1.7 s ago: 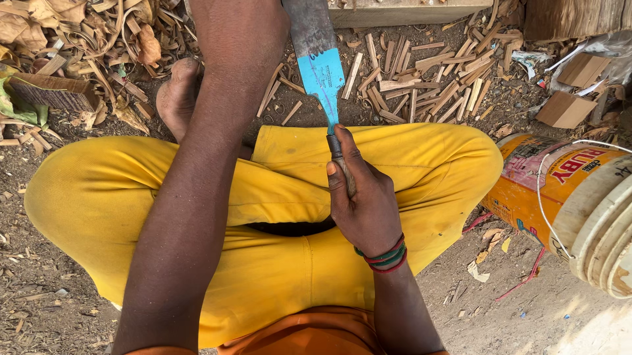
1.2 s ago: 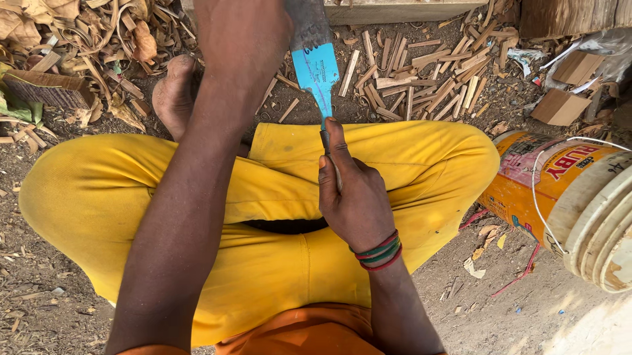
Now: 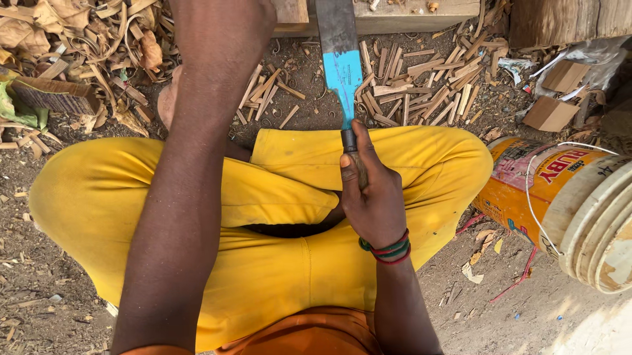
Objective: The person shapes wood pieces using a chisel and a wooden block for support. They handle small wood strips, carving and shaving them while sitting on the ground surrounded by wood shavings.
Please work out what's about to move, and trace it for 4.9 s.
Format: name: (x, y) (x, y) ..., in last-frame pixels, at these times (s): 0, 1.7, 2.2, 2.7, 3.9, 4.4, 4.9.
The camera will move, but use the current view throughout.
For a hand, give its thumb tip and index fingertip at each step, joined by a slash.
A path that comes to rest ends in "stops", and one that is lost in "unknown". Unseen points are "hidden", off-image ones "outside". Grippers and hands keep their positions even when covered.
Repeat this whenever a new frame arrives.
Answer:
wide chisel with blue neck and wooden handle: (345, 89) (319, 84) (325, 88) (302, 59) (336, 90) (330, 91) (325, 87)
right hand: (344, 157)/(357, 121) (326, 162)/(334, 120) (319, 162)/(330, 118) (292, 117)/(300, 70) (333, 165)/(351, 122) (334, 169)/(346, 129) (327, 164)/(338, 118)

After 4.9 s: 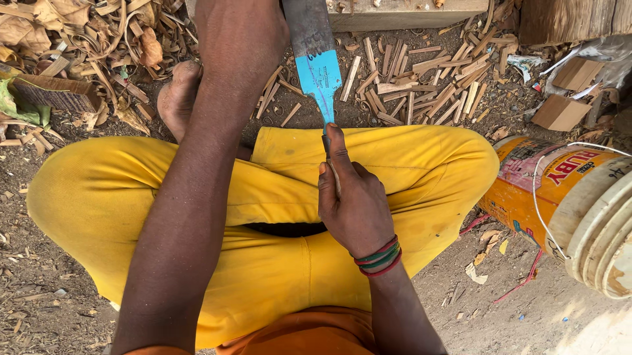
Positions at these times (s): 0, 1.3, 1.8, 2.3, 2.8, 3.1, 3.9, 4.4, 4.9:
wide chisel with blue neck and wooden handle: (322, 89) (330, 96) (318, 89) (321, 87) (307, 47) (353, 71) (331, 99) stops
left hand: (272, 3)/(271, 1) outside/(261, 5) (261, 4)/(262, 9) (298, 39)/(298, 18) (289, 21)/(294, 4) outside/(265, 3) (260, 5)/outside stops
right hand: (324, 168)/(336, 121) (331, 173)/(343, 133) (321, 171)/(331, 125) (312, 170)/(323, 122) (290, 131)/(301, 78) (334, 149)/(353, 109) (328, 170)/(342, 134) stops

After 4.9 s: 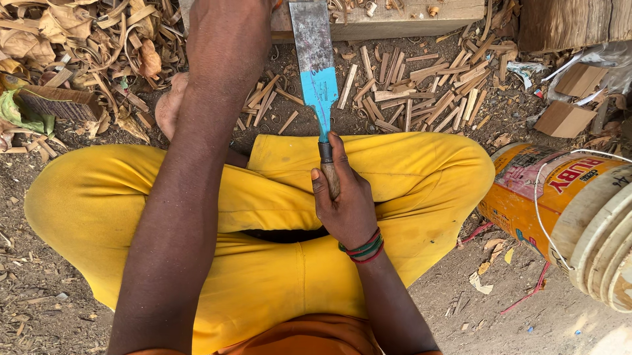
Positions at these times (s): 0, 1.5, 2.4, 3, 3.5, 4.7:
wide chisel with blue neck and wooden handle: (321, 101) (305, 88) (323, 60) (322, 106) (326, 136) (312, 96)
left hand: (249, 10)/(253, 1) (261, 27)/(272, 11) (268, 2)/outside (273, 14)/(260, 2) (262, 13)/(259, 8) (259, 11)/(261, 7)
right hand: (316, 173)/(333, 134) (308, 167)/(319, 120) (310, 140)/(329, 99) (321, 176)/(335, 140) (354, 198)/(344, 159) (317, 177)/(327, 131)

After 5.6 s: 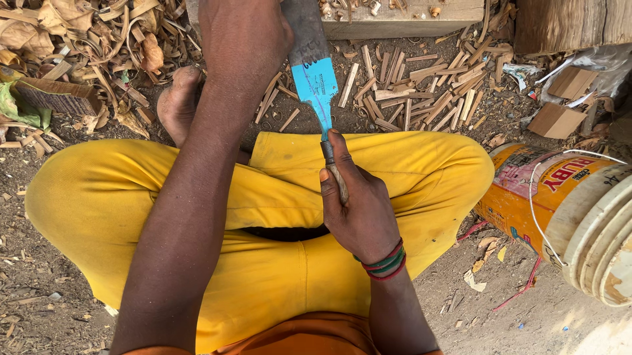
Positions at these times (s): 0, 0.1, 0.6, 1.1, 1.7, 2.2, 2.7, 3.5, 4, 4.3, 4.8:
wide chisel with blue neck and wooden handle: (319, 94) (318, 92) (317, 102) (315, 96) (314, 93) (315, 95) (314, 93) (318, 88) (311, 44) (343, 77) (321, 95)
left hand: (270, 8)/(271, 1) (268, 8)/(272, 0) (270, 9)/(270, 3) (272, 8)/(267, 6) (272, 6)/(267, 3) (271, 9)/(270, 1) (278, 20)/(277, 1) (295, 50)/(304, 11) (294, 28)/(296, 7) unknown
right hand: (324, 175)/(334, 130) (323, 167)/(333, 123) (322, 178)/(333, 135) (324, 175)/(334, 133) (322, 175)/(333, 131) (321, 172)/(332, 132) (323, 172)/(332, 128) (312, 164)/(322, 119) (299, 132)/(311, 88) (338, 152)/(351, 114) (327, 173)/(335, 133)

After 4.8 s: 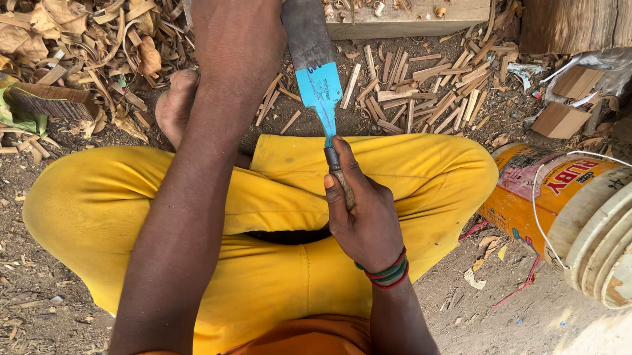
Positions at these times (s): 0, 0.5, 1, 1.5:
right hand: (328, 180)/(338, 138) (327, 179)/(337, 137) (325, 179)/(336, 136) (322, 173)/(332, 125)

